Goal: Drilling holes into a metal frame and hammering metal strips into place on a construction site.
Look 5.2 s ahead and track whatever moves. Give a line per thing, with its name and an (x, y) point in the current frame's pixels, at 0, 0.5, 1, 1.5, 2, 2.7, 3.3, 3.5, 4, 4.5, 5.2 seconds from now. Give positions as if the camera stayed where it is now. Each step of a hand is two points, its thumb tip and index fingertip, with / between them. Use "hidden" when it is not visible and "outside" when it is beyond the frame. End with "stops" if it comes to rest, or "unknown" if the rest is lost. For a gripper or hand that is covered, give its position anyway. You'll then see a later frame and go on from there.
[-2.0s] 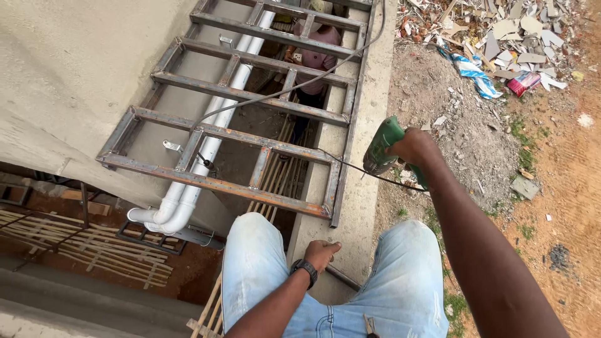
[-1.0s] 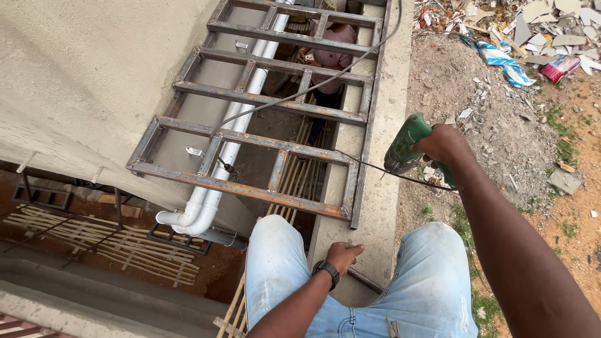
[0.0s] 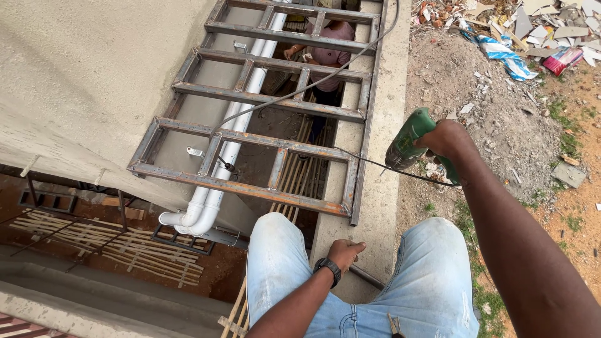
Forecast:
green electric drill: (409, 140) (409, 140) (411, 139) (398, 149) (400, 137) (401, 188) (391, 184) (392, 177) (390, 176) (395, 177) (396, 178)
bunch of metal nails: hidden hidden hidden hidden hidden (338, 246) (352, 205) (357, 190) (370, 148) hidden hidden
left hand: (365, 244)/(361, 251) (366, 244)/(362, 251) (366, 243)/(361, 249) (370, 244)/(367, 248) (362, 246)/(357, 248) (352, 243)/(349, 251) (345, 242)/(342, 247) (345, 237)/(342, 243) (391, 142)/(378, 150) (396, 145)/(386, 155) (392, 146)/(385, 160)
right hand: (418, 148)/(427, 145) (417, 149)/(425, 145) (419, 146)/(428, 144) (413, 161)/(415, 139) (426, 156)/(418, 127) (432, 190)/(407, 167) (415, 188)/(406, 169) (415, 187)/(414, 169) (407, 190)/(414, 179) (421, 181)/(415, 172) (421, 179)/(414, 170)

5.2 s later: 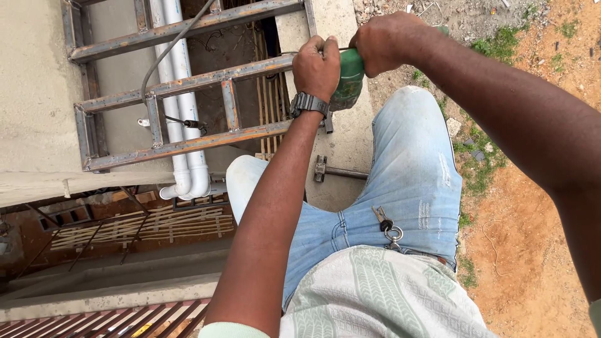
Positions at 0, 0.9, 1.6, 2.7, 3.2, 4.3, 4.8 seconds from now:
left hand: (331, 38)/(329, 60) (328, 43)/(329, 60) (330, 45)/(331, 63) (335, 50)/(330, 70) (334, 52)/(330, 68) (334, 51)/(331, 64) (339, 53)/(336, 65)
right hand: (377, 66)/(368, 57) (374, 64)/(362, 54) (374, 68)/(361, 57) (368, 60)/(357, 53) (367, 61)/(360, 53) (362, 61)/(355, 53) (368, 65)/(361, 57)

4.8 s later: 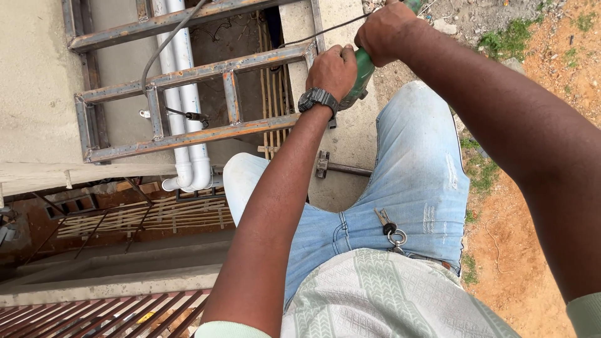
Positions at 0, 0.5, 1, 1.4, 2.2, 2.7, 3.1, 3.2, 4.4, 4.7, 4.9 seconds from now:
green electric drill: (362, 71) (364, 67) (364, 65) (365, 64) (364, 64) (365, 65) (365, 67) (365, 68) (367, 67) (368, 73) (356, 90)
left hand: (348, 46)/(345, 58) (349, 46)/(344, 54) (351, 47)/(345, 57) (352, 46)/(347, 57) (352, 49)/(346, 58) (353, 47)/(348, 58) (353, 47)/(347, 57) (352, 47)/(347, 55) (354, 50)/(348, 60) (356, 56)/(350, 69) (349, 66)/(342, 84)
right hand: (378, 59)/(371, 50) (378, 58)/(368, 52) (376, 56)/(368, 51) (373, 53)/(368, 50) (375, 56)/(365, 51) (372, 56)/(365, 49) (375, 58)/(368, 48) (376, 58)/(369, 48) (376, 57)/(367, 54) (376, 64)/(373, 59) (375, 72)/(374, 69)

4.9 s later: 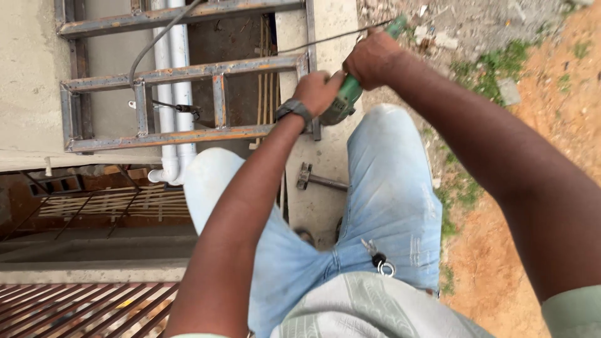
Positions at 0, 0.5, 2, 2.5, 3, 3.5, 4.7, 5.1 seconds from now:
green electric drill: (346, 96) (352, 94) outside outside (323, 10) (318, 19) (303, 34) (303, 34)
metal-handled hammer: (319, 179) (319, 179) (319, 179) (319, 179) (319, 179) (319, 179) (310, 168) (318, 181)
bunch of metal nails: hidden hidden (227, 71) (286, 62) (239, 63) (257, 58) (307, 101) (312, 100)
left hand: (339, 71)/(332, 88) (350, 136)/(327, 93) (200, 49)/(202, 52) (273, 43)/(277, 46) (224, 29)/(225, 33) (246, 43)/(242, 35) (312, 94)/(309, 89) (313, 105)/(318, 98)
right hand: (365, 79)/(364, 76) (380, 92)/(380, 79) (406, 15)/outside outside (338, 28)/(331, 25) (325, 38)/(316, 45) (331, 184)/(333, 172) (337, 197)/(340, 191)

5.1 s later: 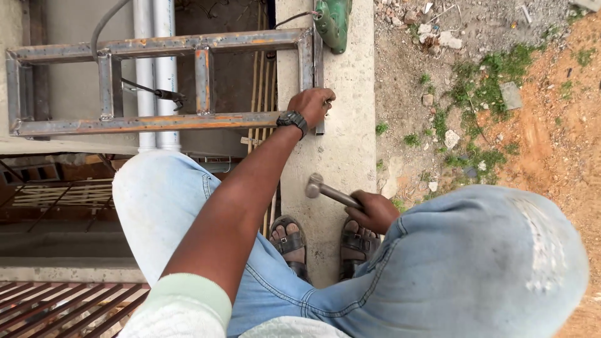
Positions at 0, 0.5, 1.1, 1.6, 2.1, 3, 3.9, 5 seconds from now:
metal-handled hammer: (331, 192) (355, 198) (360, 176) (353, 137) (348, 123) (355, 92) (339, 131) (329, 120)
bunch of metal nails: (327, 101) (328, 105) hidden hidden hidden (183, 76) (206, 71) (209, 62)
left hand: (327, 106)/(333, 99) (325, 111)/(333, 107) (318, 113)/(321, 117) (318, 116)/(319, 109) (288, 77)/(285, 75) (197, 13)/(202, 27) (208, 6)/(213, 21) (208, 7)/(210, 23)
right hand: (349, 210)/(351, 203) (364, 224)/(367, 214) (365, 201)/(371, 186) (355, 161)/(363, 141) (350, 150)/(359, 124) (350, 138)/(354, 113) (338, 151)/(348, 128) (334, 135)/(339, 115)

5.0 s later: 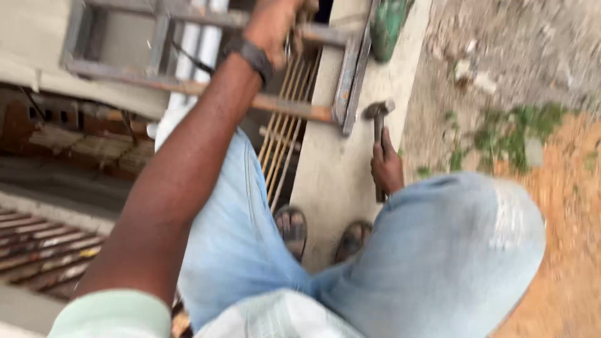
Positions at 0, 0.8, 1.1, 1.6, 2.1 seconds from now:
metal-handled hammer: (379, 126) (423, 95) (373, 126) stops
bunch of metal nails: (287, 45) (279, 37) (292, 43) (289, 53) (297, 58)
left hand: outside/(300, 9) outside/(298, 14) outside/(307, 10) (309, 7)/(308, 17) (310, 10)/(313, 29)
right hand: (378, 142)/(386, 125) (383, 146)/(393, 127) (373, 146)/(383, 130) (379, 149)/(389, 133) (373, 151)/(380, 136)

